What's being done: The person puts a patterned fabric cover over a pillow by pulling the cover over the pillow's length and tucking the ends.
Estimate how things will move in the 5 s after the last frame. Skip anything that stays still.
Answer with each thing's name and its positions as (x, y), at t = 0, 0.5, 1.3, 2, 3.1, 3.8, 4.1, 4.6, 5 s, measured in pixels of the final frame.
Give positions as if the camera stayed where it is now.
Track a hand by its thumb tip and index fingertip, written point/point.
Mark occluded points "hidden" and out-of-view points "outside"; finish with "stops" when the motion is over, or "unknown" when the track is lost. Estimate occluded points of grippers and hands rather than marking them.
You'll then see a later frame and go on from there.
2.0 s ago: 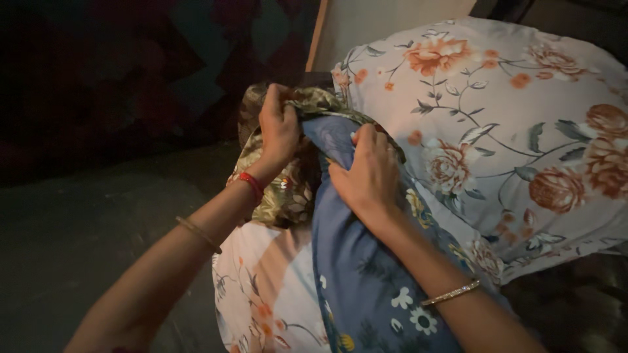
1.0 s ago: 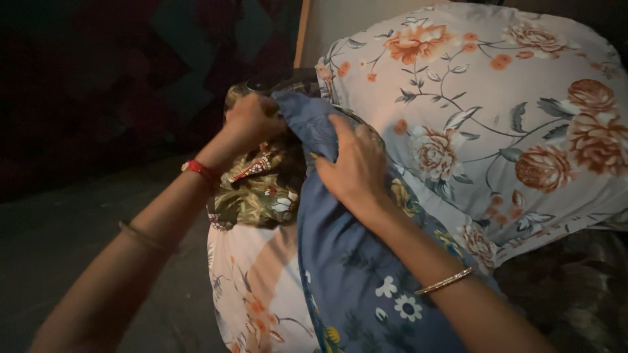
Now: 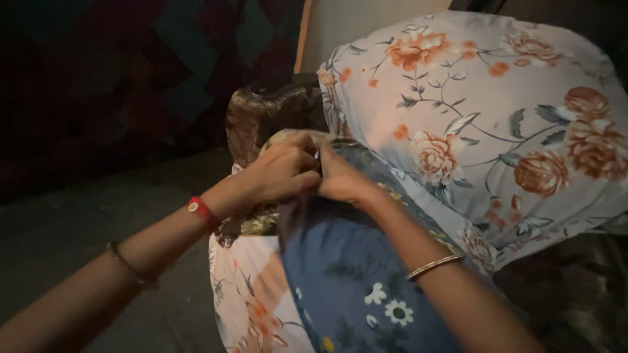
olive green floral pillow cover: (260, 211) (258, 163) (266, 151) (309, 153) (304, 163) (312, 146) (300, 145) (312, 176) (314, 168)
blue floral pillow: (363, 270) (356, 250) (368, 244) (382, 281) (363, 282) (363, 266) (370, 266) (382, 290) (381, 285)
left hand: (317, 178)/(310, 171) (309, 147)/(309, 148) (342, 92)/(346, 87) (421, 141)/(419, 134) (421, 158)/(411, 159) (332, 178)/(326, 168) (326, 155)/(323, 153) (378, 225)/(366, 215) (388, 184)/(399, 142)
right hand: (303, 191)/(314, 138) (374, 149)/(381, 165) (365, 119)/(389, 121) (399, 143)/(404, 139) (410, 165)/(411, 154) (394, 168)/(416, 160) (385, 170)/(419, 163) (386, 175)/(407, 168) (400, 163)/(423, 152)

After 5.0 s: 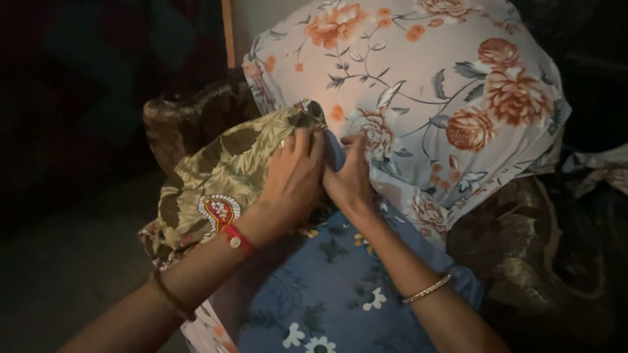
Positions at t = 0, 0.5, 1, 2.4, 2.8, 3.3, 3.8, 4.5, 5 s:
olive green floral pillow cover: (234, 178) (224, 181) (235, 186) (227, 205) (225, 206) (218, 213) (188, 198) (213, 177) (204, 107)
blue floral pillow: (329, 279) (324, 277) (321, 282) (313, 287) (331, 277) (333, 291) (339, 314) (361, 287) (361, 259)
left hand: (315, 178)/(316, 135) (335, 139)/(331, 139) (310, 209)/(311, 180) (220, 289)/(216, 266) (232, 310)/(224, 290) (200, 278)/(198, 270) (214, 226)/(209, 213) (268, 209)/(283, 206) (240, 133)/(248, 136)
right hand: (325, 155)/(346, 139) (353, 153)/(349, 143) (337, 152)/(339, 145) (287, 215)/(286, 183) (236, 294)/(231, 270) (228, 318)/(231, 266) (244, 258)/(249, 223) (257, 222)/(267, 208) (323, 135)/(332, 142)

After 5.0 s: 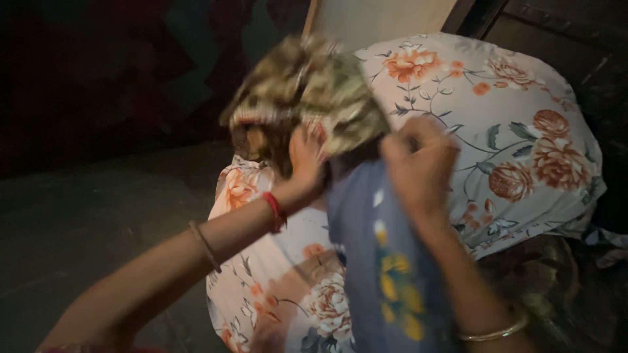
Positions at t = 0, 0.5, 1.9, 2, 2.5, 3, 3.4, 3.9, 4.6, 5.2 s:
olive green floral pillow cover: (304, 98) (374, 78) (338, 138) (336, 136) (319, 129) (336, 150) (315, 160) (324, 174) (308, 172) (379, 126)
blue floral pillow: (392, 250) (351, 226) (318, 217) (314, 216) (315, 222) (319, 240) (326, 249) (324, 248) (319, 249) (325, 225)
left hand: (317, 127)/(319, 132) (391, 142)/(389, 140) (297, 120)/(290, 117) (312, 135)/(301, 114) (296, 158)/(300, 110) (262, 185)/(272, 170) (270, 209)/(275, 194) (263, 210)/(263, 175) (249, 186)/(251, 177) (344, 97)/(346, 99)
right hand: (396, 138)/(401, 145) (422, 194)/(422, 197) (395, 133)/(392, 133) (390, 131)/(385, 135) (323, 138)/(332, 122) (335, 174)/(328, 173) (347, 184)/(352, 191) (294, 163)/(298, 144) (309, 139)/(343, 124) (418, 142)/(427, 157)

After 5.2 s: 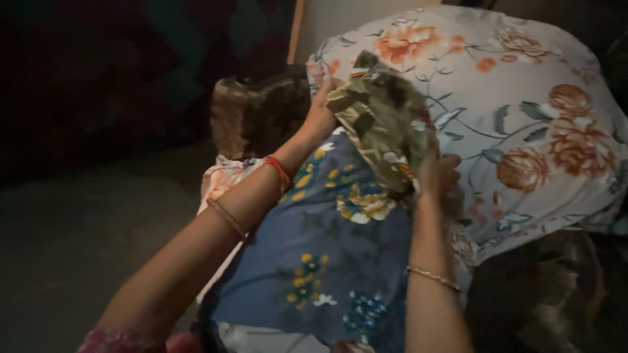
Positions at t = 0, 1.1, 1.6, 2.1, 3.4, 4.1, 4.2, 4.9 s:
olive green floral pillow cover: (385, 123) (339, 163) (327, 182) (320, 180) (326, 176) (333, 175) (342, 169) (441, 94)
blue floral pillow: (329, 235) (315, 252) (323, 272) (318, 263) (312, 261) (320, 259) (325, 262) (396, 224)
left hand: (342, 94)/(346, 95) (269, 171)/(272, 150) (273, 225)/(279, 221) (281, 150)/(267, 145) (273, 138)/(267, 146) (291, 135)/(302, 141) (295, 125)/(308, 133) (359, 33)/(363, 23)
right hand: (430, 138)/(442, 154) (317, 161)/(324, 165) (306, 223)/(313, 230) (387, 183)/(395, 185) (396, 178)/(405, 180) (423, 156)/(416, 158) (445, 146)/(431, 146) (575, 120)/(561, 121)

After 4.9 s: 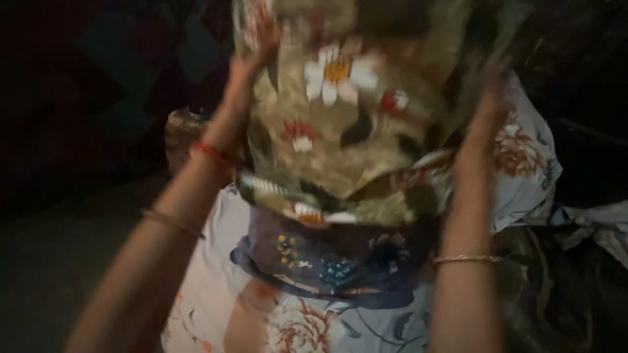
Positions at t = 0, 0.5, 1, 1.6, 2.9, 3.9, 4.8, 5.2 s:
olive green floral pillow cover: (358, 113) (356, 134) (354, 141) (351, 133) (356, 135) (345, 141) (343, 130) (317, 131)
blue floral pillow: (339, 240) (333, 263) (330, 269) (322, 265) (317, 255) (299, 258) (326, 242) (313, 237)
left hand: (271, 63)/(278, 53) (263, 97)/(283, 105) (269, 111)/(279, 105) (266, 122)/(282, 129) (268, 119)/(284, 119) (262, 116)/(280, 119) (276, 62)/(278, 76) (207, 80)/(243, 78)
right hand: (467, 125)/(460, 127) (472, 125)/(452, 125) (463, 149)/(447, 151) (345, 144)/(398, 125) (295, 161)/(302, 155) (276, 118)/(284, 113) (252, 188)/(263, 189) (256, 174)/(263, 171)

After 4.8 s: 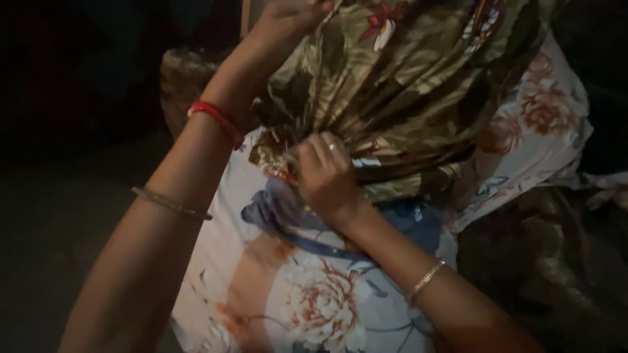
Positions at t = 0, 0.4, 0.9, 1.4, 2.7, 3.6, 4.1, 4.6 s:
olive green floral pillow cover: (392, 93) (353, 97) (356, 97) (358, 98) (359, 93) (372, 88) (369, 100) (365, 96)
blue floral pillow: (363, 216) (341, 211) (333, 206) (338, 214) (334, 213) (337, 214) (335, 226) (328, 223)
left hand: (322, 9)/(318, 30) (234, 31)/(271, 34) (268, 58)/(280, 74) (275, 61)/(283, 66) (301, 80)/(306, 40) (269, 40)/(296, 33) (296, 61)/(310, 66) (300, 47)/(314, 57)
right hand: (288, 152)/(300, 154) (289, 139)/(296, 136) (347, 73)/(355, 67) (329, 109)/(336, 107) (360, 96)/(369, 82) (360, 159)/(359, 156) (328, 76)/(361, 53) (317, 159)/(322, 155)

